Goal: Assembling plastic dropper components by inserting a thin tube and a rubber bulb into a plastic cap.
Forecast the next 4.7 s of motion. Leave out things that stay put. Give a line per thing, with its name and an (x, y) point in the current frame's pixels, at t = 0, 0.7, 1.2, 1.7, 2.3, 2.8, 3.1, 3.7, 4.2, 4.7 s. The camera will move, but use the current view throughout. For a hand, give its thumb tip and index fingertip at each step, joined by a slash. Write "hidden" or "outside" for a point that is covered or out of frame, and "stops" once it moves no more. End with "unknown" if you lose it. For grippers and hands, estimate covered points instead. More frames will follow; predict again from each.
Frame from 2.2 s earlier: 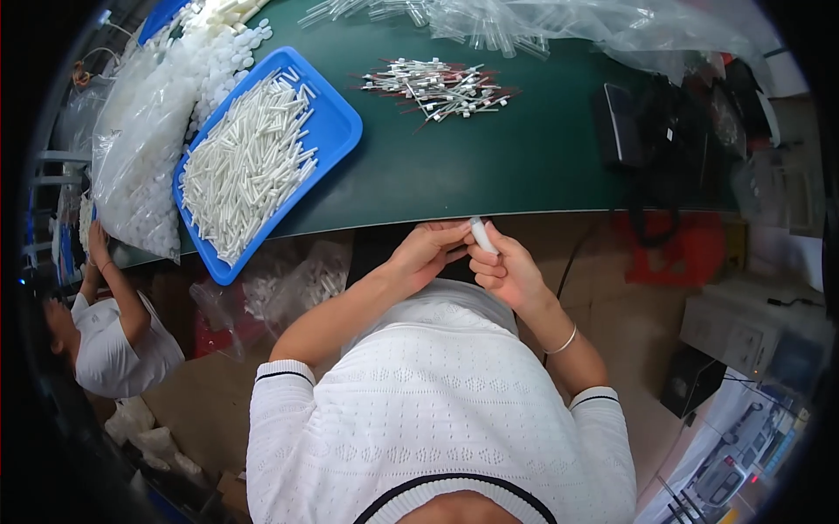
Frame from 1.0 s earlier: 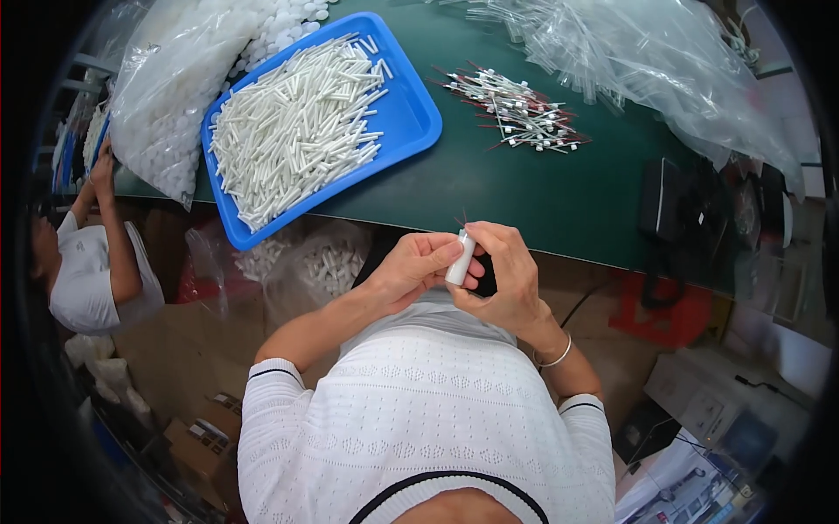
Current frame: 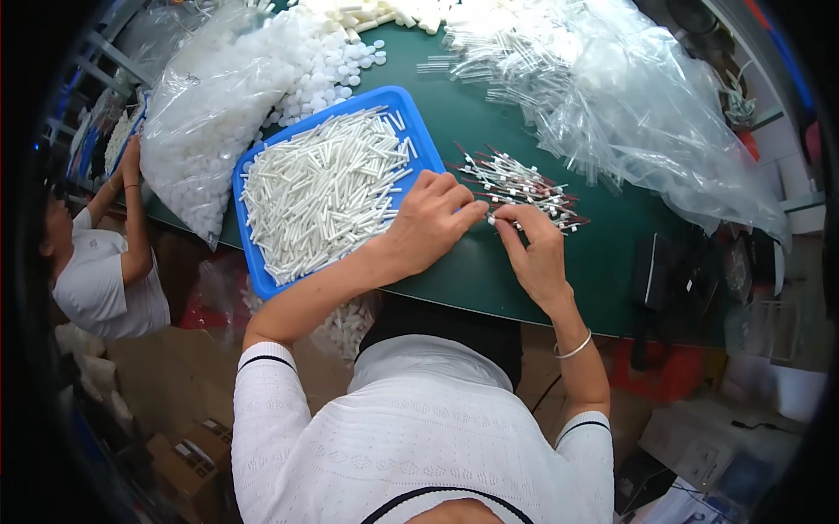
thin stem with red wires: (496, 220) (511, 238) (491, 260) (480, 272) (470, 276) (463, 278) (500, 230) (475, 245) hidden hidden
round translucent cap: hidden hidden (464, 236) (469, 264) (467, 267) (478, 265) (521, 228) (490, 246) (516, 220) (515, 218)
thin white sleeve: hidden hidden hidden hidden hidden hidden (444, 202) (450, 239) (489, 219) (491, 214)
left hand: (472, 219)/(484, 206) (386, 57)/(378, 54) (448, 234)/(467, 218) (456, 266)/(468, 245) (460, 279)/(472, 257) (403, 152)/(405, 149) (435, 206)/(439, 197) (453, 245)/(458, 235) (433, 85)/(442, 80) (400, 59)/(401, 57)
right hand: (498, 225)/(501, 212) (514, 242)/(512, 235) (494, 265)/(495, 264) (482, 280)/(486, 277) (465, 273)/(458, 265) (483, 262)/(470, 251) (533, 234)/(517, 209) (495, 248)/(490, 232) (509, 230)/(508, 209) (515, 223)/(508, 207)

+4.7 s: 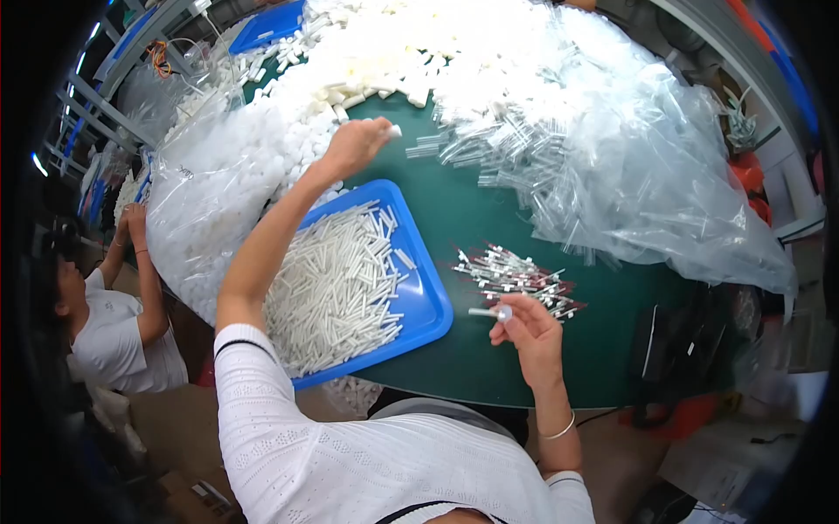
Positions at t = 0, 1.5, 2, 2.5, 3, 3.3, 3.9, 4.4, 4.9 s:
round translucent cap: (505, 313) (472, 351) (507, 351) (509, 360) (474, 390) (467, 390) (461, 396) (463, 377) hidden
white foam cylinder: (395, 131) (450, 348) (485, 340) (486, 352) (459, 389) (459, 390) (450, 396) (452, 393) hidden
clear plastic tube: hidden hidden hidden (450, 346) (453, 388) (457, 390) (449, 396) (450, 395) hidden
left hand: (385, 141)/(386, 137) (439, 360)/(445, 340) (420, 155)/(414, 146) (454, 359)/(472, 337) (457, 389)/(460, 383) (458, 389)/(450, 389) (453, 400)/(451, 388) (450, 376)/(456, 410) (347, 392)/(339, 372)
right hand: (505, 319)/(499, 302) (466, 360)/(469, 340) (489, 350)/(492, 331) (486, 361)/(487, 343) (476, 397)/(483, 384) (471, 395)/(472, 389) (463, 401)/(459, 393) (475, 385)/(473, 369) (546, 324)/(546, 316)

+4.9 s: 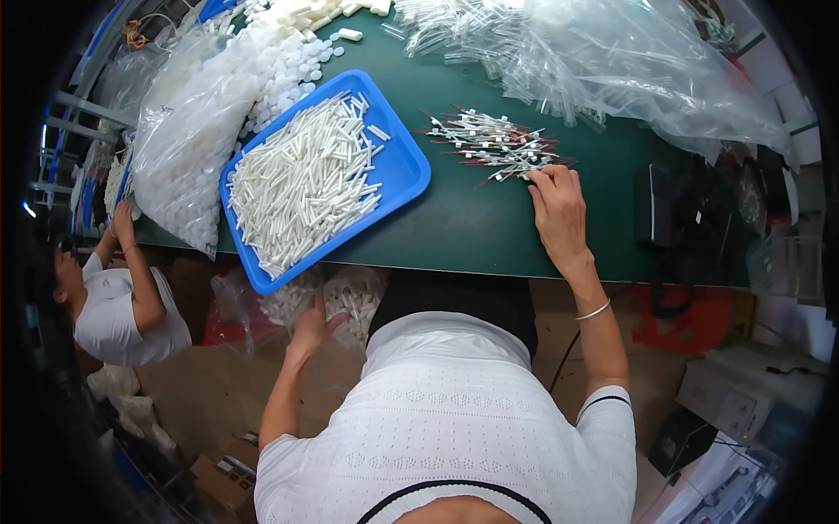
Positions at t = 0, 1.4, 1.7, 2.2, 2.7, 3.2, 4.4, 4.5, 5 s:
thin stem with red wires: (527, 176) (447, 214) (459, 230) (442, 228) (429, 245) (455, 236) (435, 199) (437, 197) (473, 170)
round translucent cap: hidden (403, 187) (420, 213) (430, 225) (424, 239) (454, 229) (445, 195) (446, 194) (482, 168)
thin white sleeve: (378, 132) (378, 132) (378, 132) (378, 132) (378, 132) hidden (425, 200) (426, 199) (451, 168)
left hand: (340, 307)/(331, 288) (386, 176)/(408, 170) (403, 208)/(423, 197) (424, 231)/(430, 210) (421, 244)/(423, 225) (374, 141)/(376, 137) (418, 210)/(422, 197) (418, 211)/(422, 198) (340, 35)/(349, 24)
right hand: (533, 189)/(531, 178) (451, 219)/(449, 219) (463, 235)/(467, 237) (447, 238)/(451, 236) (431, 250)/(424, 237) (464, 239)/(445, 220) (448, 203)/(445, 187) (446, 205)/(444, 192) (481, 182)/(480, 154)

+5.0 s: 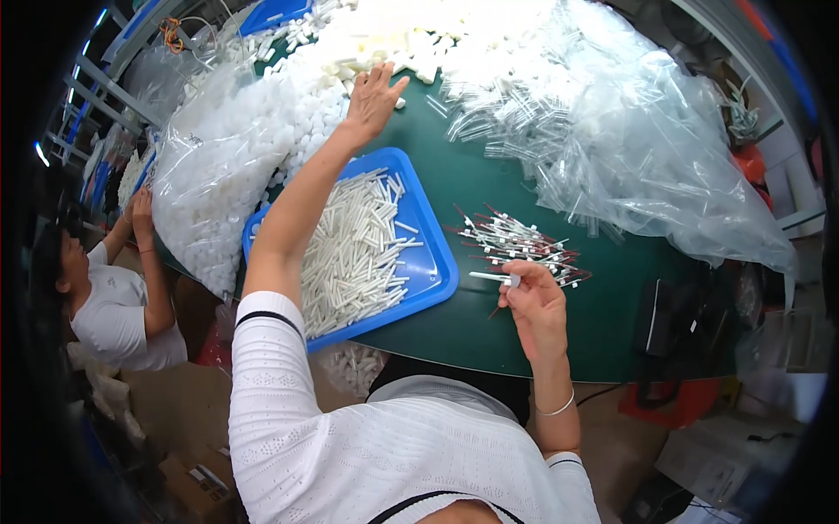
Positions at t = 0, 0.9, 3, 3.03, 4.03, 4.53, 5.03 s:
round translucent cap: (514, 280) (492, 311) (473, 358) (473, 360) (474, 367) (470, 345) (445, 349)
thin white sleeve: (486, 276) (467, 316) hidden hidden hidden hidden hidden
white foam cylinder: (399, 102) (462, 310) (464, 362) (465, 365) (464, 374) (464, 369) (439, 371)
clear plastic tube: hidden hidden (458, 357) (460, 360) (459, 368) (461, 365) (438, 370)
left hand: (393, 94)/(404, 84) (445, 312)/(452, 299) (461, 352)/(454, 357) (462, 354)/(453, 358) (469, 379)/(464, 363) (453, 334)/(471, 371) (425, 344)/(444, 375)
right hand: (511, 293)/(515, 266) (499, 313)/(487, 297) (474, 363)/(478, 356) (474, 363)/(477, 357) (472, 370)/(472, 357) (456, 386)/(479, 347) (450, 388)/(457, 354)

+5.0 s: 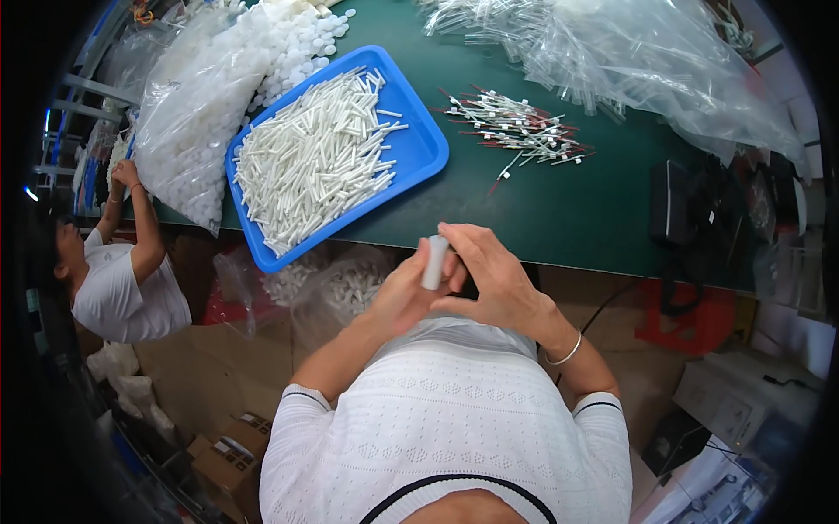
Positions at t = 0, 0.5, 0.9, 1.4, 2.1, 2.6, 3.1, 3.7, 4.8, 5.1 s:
thin stem with red wires: (505, 173) (489, 172) (513, 189) (483, 207) (474, 224) (466, 235) (482, 216) (481, 170) hidden hidden
round translucent cap: hidden hidden hidden (441, 188) (461, 221) (461, 233) (490, 199) (502, 169) (513, 160) (510, 144)
thin white sleeve: hidden hidden hidden hidden hidden hidden hidden (440, 177) (486, 159) (487, 143)
left hand: (416, 238)/(442, 272) (341, 299)/(350, 295) (328, 59)/(320, 55) (429, 202)/(443, 173) (451, 224)/(462, 206) (455, 244)/(459, 220) (394, 140)/(394, 131) (432, 187)/(437, 172) outside (388, 51)/(381, 41)
right hand: (449, 285)/(451, 237) (504, 175)/(499, 167) (515, 192)/(507, 180) (484, 212)/(488, 216) (477, 232)/(482, 229) (460, 235)/(454, 228) (488, 204)/(484, 189) (504, 173)/(503, 157) (504, 173)/(508, 150) (510, 147)/(501, 134)

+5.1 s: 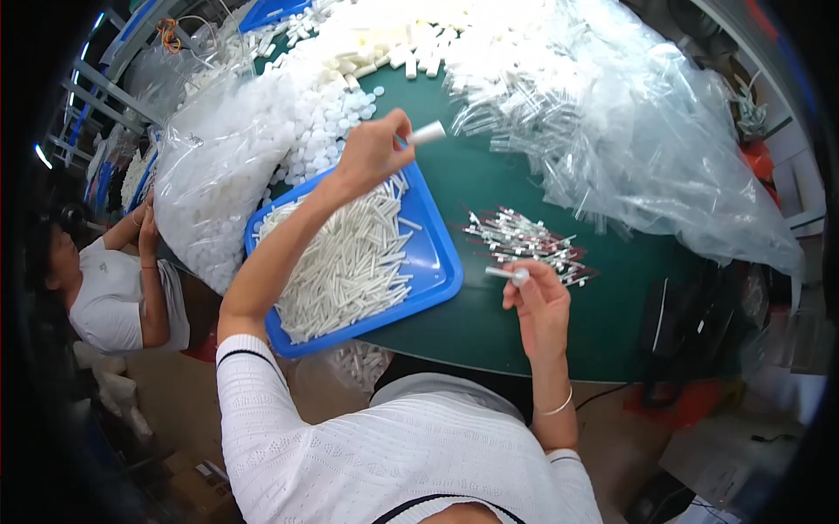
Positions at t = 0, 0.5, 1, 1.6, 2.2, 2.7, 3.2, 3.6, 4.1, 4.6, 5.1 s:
round translucent cap: (520, 275) (506, 303) (505, 330) (497, 315) (548, 319) (529, 335) (487, 335) (477, 351) (471, 357) (474, 355) (469, 360)
thin white sleeve: (499, 272) (489, 295) (482, 331) hidden hidden hidden hidden hidden hidden hidden hidden
white foam cylinder: (426, 134) (466, 303) (471, 316) (476, 307) (530, 304) (507, 325) (463, 331) (467, 350) (456, 356) (461, 354) (457, 361)
clear plastic tube: hidden hidden hidden hidden hidden (470, 316) (445, 327) (462, 350) (452, 356) (458, 354) (455, 361)
left hand: (412, 149)/(406, 137) (449, 312)/(458, 298) (455, 324)/(463, 305) (472, 314)/(477, 295) (508, 161)/(500, 139) (467, 321)/(482, 310) (459, 341)/(465, 331) (460, 349)/(452, 354) (459, 369)/(458, 353) stops
right hand: (520, 279)/(513, 263) (516, 306)/(500, 289) (510, 333)/(501, 315) (487, 319)/(493, 304) (529, 319)/(540, 300) (506, 335)/(510, 314) (487, 358)/(494, 331) (480, 357)/(476, 344) (473, 364)/(471, 350) (478, 363)/(476, 348) (471, 364)/(466, 353)

